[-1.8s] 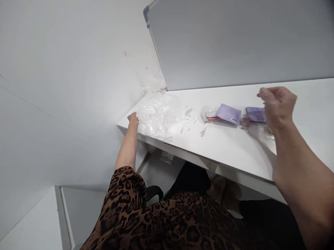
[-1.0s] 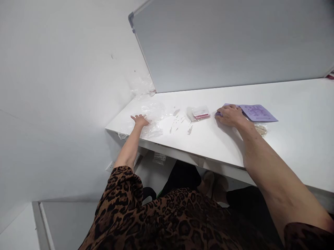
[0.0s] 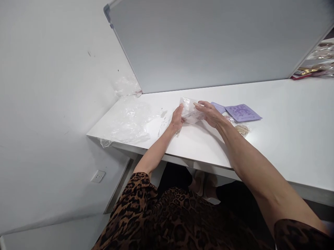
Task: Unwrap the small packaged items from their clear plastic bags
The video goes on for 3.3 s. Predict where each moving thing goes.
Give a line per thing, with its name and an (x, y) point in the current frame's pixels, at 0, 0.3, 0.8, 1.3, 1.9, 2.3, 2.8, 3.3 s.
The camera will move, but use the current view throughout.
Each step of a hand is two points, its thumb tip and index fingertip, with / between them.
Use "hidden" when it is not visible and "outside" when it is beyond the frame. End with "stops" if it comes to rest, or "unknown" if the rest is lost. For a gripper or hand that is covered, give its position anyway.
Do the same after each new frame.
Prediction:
small clear plastic bag: (190, 111) (184, 114) (184, 119) (197, 122) (188, 118) (194, 108) (199, 115) (184, 101)
small red and white box: hidden hidden hidden (200, 121) (189, 116) (190, 117) (189, 120) (194, 118)
left hand: (182, 103)/(187, 105) (172, 105)/(182, 104) (177, 103)/(189, 106) (196, 119)/(199, 119) unknown
right hand: (194, 105)/(196, 104) (190, 115)/(191, 105) (189, 113)/(191, 110) (219, 92)/(222, 97) (190, 104)/(197, 109) (202, 94)/(206, 101) (209, 104)/(210, 103) (213, 100)/(215, 98)

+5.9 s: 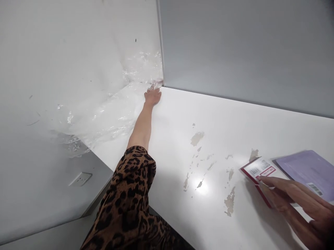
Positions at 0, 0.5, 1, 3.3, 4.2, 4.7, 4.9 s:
light purple sachet: (309, 174) (309, 174) (309, 174) (302, 156) hidden hidden hidden
left hand: (159, 93)/(160, 91) (167, 102)/(165, 102) (168, 95)/(163, 91) (311, 170)/(281, 151) unknown

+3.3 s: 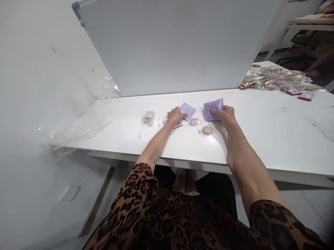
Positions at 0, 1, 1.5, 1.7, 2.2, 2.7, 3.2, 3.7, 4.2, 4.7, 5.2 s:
dark purple patterned sachet: (213, 110) (255, 105) (253, 82) (252, 76) (252, 76) (252, 76) (252, 76) (252, 76) (252, 76) (252, 76) hidden
wrapped round pink item: (195, 122) (195, 122) (195, 122) (195, 122) (195, 122) (207, 122) (215, 129) (265, 116) hidden hidden hidden
wrapped round gold item: (207, 130) (207, 130) (207, 130) (207, 130) (207, 130) (207, 130) (215, 133) (265, 122) hidden hidden hidden
left hand: (188, 114)/(181, 112) (212, 118)/(212, 120) (219, 132)/(218, 130) (220, 133)/(217, 133) (238, 156)/(232, 155) (240, 158)/(232, 156) (238, 160)/(227, 158) (232, 155)/(222, 154) (228, 151)/(219, 151) (233, 156)/(229, 158) (233, 154)/(229, 158)
right hand: (210, 111)/(213, 111) (253, 104)/(261, 106) unknown

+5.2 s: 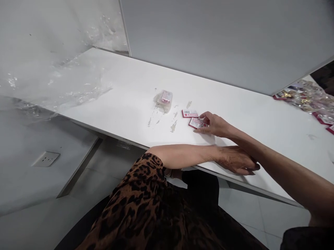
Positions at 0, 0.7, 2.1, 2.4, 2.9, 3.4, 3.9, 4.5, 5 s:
small red and white box: (190, 113) (188, 115) (333, 74) hidden hidden hidden hidden hidden hidden
small red and white box: (197, 124) (190, 117) hidden hidden hidden hidden hidden hidden hidden
small clear plastic bag: (164, 101) (164, 101) (164, 101) (164, 101) (164, 101) (183, 102) (204, 103) (222, 97) (230, 99)
left hand: (254, 172)/(244, 173) (254, 171)/(247, 172) (244, 167)/(233, 165) (247, 164)/(239, 162) (212, 121)/(211, 119) (169, 101)/(166, 92) (193, 96)/(203, 103) (206, 105)/(208, 105) (211, 112)/(212, 103)
right hand: (194, 131)/(199, 120) (188, 120)/(194, 114) unknown

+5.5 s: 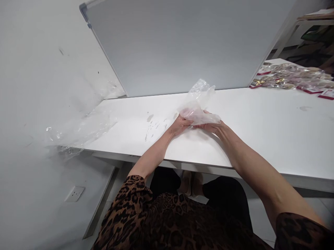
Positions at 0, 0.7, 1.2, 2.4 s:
small clear plastic bag: (198, 106) (188, 120) (192, 119) (170, 119)
left hand: (195, 120)/(194, 108) (186, 113)/(192, 111) (182, 109)/(189, 106) (153, 109)/(159, 102)
right hand: (196, 113)/(196, 111) (195, 112)/(202, 102) (204, 112)/(206, 104) (207, 115)/(209, 112)

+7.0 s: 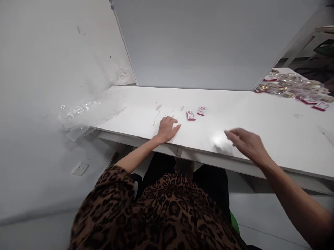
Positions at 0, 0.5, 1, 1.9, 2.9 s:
small red and white box: (191, 116) (193, 113) (191, 111) (230, 112) hidden
small red and white box: (201, 111) (201, 109) (197, 107) (232, 106) hidden
left hand: (179, 125)/(177, 123) (194, 116)/(191, 109) (191, 109)/(190, 106) (202, 108)/(203, 107) (202, 116)/(204, 113)
right hand: (225, 133)/(228, 138) (200, 114)/(207, 111) (200, 111)/(209, 109) (225, 113)/(231, 118) (252, 87)/(256, 88)

